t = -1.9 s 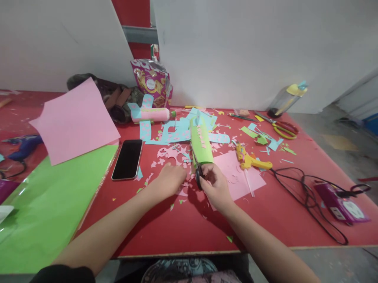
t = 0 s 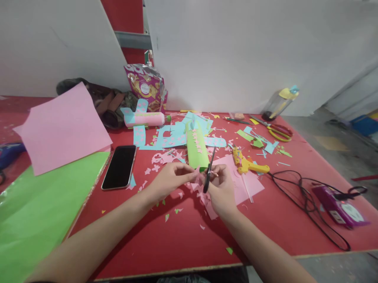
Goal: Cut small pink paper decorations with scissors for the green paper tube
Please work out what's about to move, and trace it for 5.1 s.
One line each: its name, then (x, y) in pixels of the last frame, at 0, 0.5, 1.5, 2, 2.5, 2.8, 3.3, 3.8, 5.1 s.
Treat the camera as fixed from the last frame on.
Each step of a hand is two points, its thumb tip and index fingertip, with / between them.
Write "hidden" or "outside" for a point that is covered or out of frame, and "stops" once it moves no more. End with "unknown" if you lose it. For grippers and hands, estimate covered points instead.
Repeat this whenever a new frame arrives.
black-handled scissors: (209, 171) (210, 171) (208, 171) (208, 171) (205, 172) (199, 177) (192, 185) (194, 183) (192, 181)
small pink paper piece: (198, 177) (198, 176) (197, 177) (196, 176) (196, 177) (180, 153) (183, 159) stops
left hand: (199, 174)/(196, 179) (198, 175)/(192, 182) (198, 177)/(193, 182) (194, 177)/(192, 184) (193, 175)/(189, 183) (180, 155)/(177, 164) (183, 160)/(181, 167) (186, 163)/(184, 173) (183, 162)/(179, 170)
right hand: (200, 177)/(216, 175) (203, 176)/(217, 175) (200, 178)/(215, 174) (200, 179)/(215, 174) (196, 180)/(210, 175) (193, 184)/(202, 180) (187, 192)/(191, 187) (190, 188)/(193, 185) (186, 192)/(197, 189)

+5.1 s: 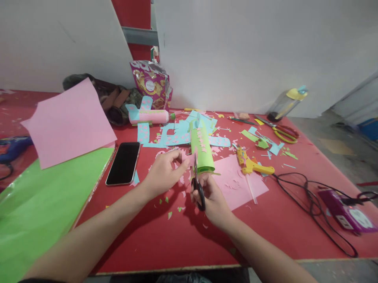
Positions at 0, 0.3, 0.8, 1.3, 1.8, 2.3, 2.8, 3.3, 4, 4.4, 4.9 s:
black-handled scissors: (197, 180) (195, 182) (199, 180) (203, 181) (210, 178) (221, 173) (205, 177) (199, 179) (197, 181) (195, 182) (190, 190)
small pink paper piece: (189, 160) (186, 161) (187, 174) (190, 190) (196, 182) (204, 175) (188, 153) (191, 161) (190, 162) (187, 164) (176, 170)
left hand: (188, 160)/(184, 168) (185, 160)/(179, 169) (186, 174)/(176, 181) (192, 192)/(181, 197) (193, 182)/(191, 184) (204, 178)/(201, 187) (188, 157)/(185, 168) (193, 163)/(188, 174) (191, 166)/(185, 175) (188, 167)/(178, 177) (174, 174)/(163, 177)
right hand: (190, 191)/(201, 189) (191, 195)/(201, 191) (190, 193)/(202, 185) (190, 195)/(205, 184) (197, 185)/(211, 179) (205, 178)/(218, 174) (196, 184)/(205, 181) (200, 190)/(201, 185) (197, 190)/(202, 187) (195, 194)/(201, 189) (186, 203)/(197, 194)

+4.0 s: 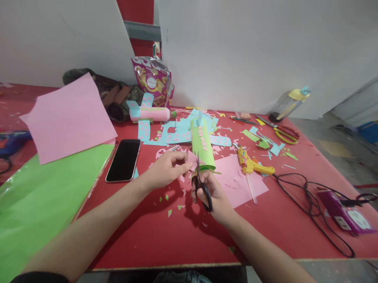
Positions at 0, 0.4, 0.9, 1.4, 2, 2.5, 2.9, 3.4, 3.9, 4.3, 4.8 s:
black-handled scissors: (198, 179) (196, 181) (191, 188) (190, 189) (187, 193) (205, 179) (207, 178) (212, 176) (201, 178) (196, 182) (195, 182)
small pink paper piece: (191, 160) (188, 162) (177, 168) (177, 173) (167, 177) (187, 191) (191, 190) (197, 184) (189, 164) (188, 163) (186, 168)
left hand: (192, 164)/(186, 173) (189, 166)/(179, 175) (175, 172)/(164, 175) (173, 176)/(162, 174) (163, 181)/(156, 184) (182, 192)/(176, 197) (188, 191)/(180, 197) (200, 186)/(189, 191) (191, 164)/(182, 172) (187, 162)/(178, 171) (187, 167)/(181, 176)
right hand: (198, 189)/(203, 185) (196, 193)/(202, 188) (187, 201)/(198, 192) (189, 202)/(196, 194) (184, 208)/(198, 194) (189, 195)/(205, 183) (192, 191)/(208, 181) (198, 184)/(213, 177) (196, 193)/(204, 180) (202, 200)/(200, 187) (202, 199)/(199, 189)

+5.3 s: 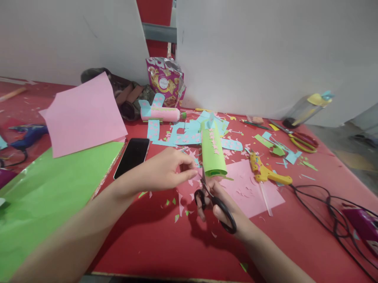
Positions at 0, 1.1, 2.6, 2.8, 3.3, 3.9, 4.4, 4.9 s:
small pink paper piece: (198, 173) (191, 175) (191, 176) (194, 175) (200, 175) (204, 175) (207, 174) (209, 173)
left hand: (197, 173)/(192, 180) (188, 172)/(181, 181) (188, 173)/(181, 182) (191, 174)/(182, 180) (201, 175)/(190, 182) (206, 172)/(194, 180) (209, 171)/(200, 182) (212, 170)/(199, 182)
right hand: (215, 206)/(210, 198) (207, 205)/(208, 199) (204, 205)/(207, 199) (207, 202)/(209, 198) (217, 203)/(212, 198) (219, 200)/(213, 197) (221, 198)/(213, 196) (217, 197)/(214, 194)

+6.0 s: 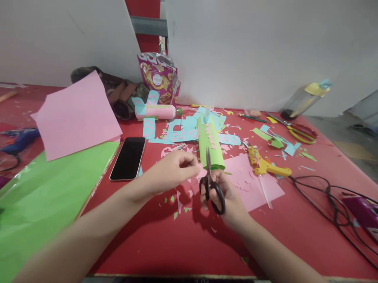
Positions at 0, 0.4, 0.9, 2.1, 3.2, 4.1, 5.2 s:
black-handled scissors: (209, 178) (221, 177) (218, 177) (206, 181) (204, 184) stops
small pink paper piece: (201, 169) (203, 189) (201, 191) (195, 155) (198, 164) (196, 166) (195, 166)
left hand: (201, 169)/(189, 175) (196, 195)/(189, 201) (197, 190)/(192, 196) (195, 155)/(184, 165) (198, 164)/(187, 174) stops
right hand: (212, 190)/(215, 185) (204, 190)/(218, 180) (200, 191)/(216, 180) (212, 196)/(210, 188) (214, 199)/(209, 192) (212, 197)/(209, 193) (210, 196)/(210, 193)

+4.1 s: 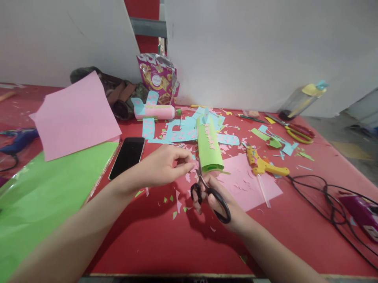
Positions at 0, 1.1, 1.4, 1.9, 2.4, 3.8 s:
left hand: (194, 164)/(184, 174) (196, 166)/(186, 175) (199, 164)/(190, 174) (203, 164)/(195, 175) (204, 163)/(194, 174) (206, 162)/(198, 177)

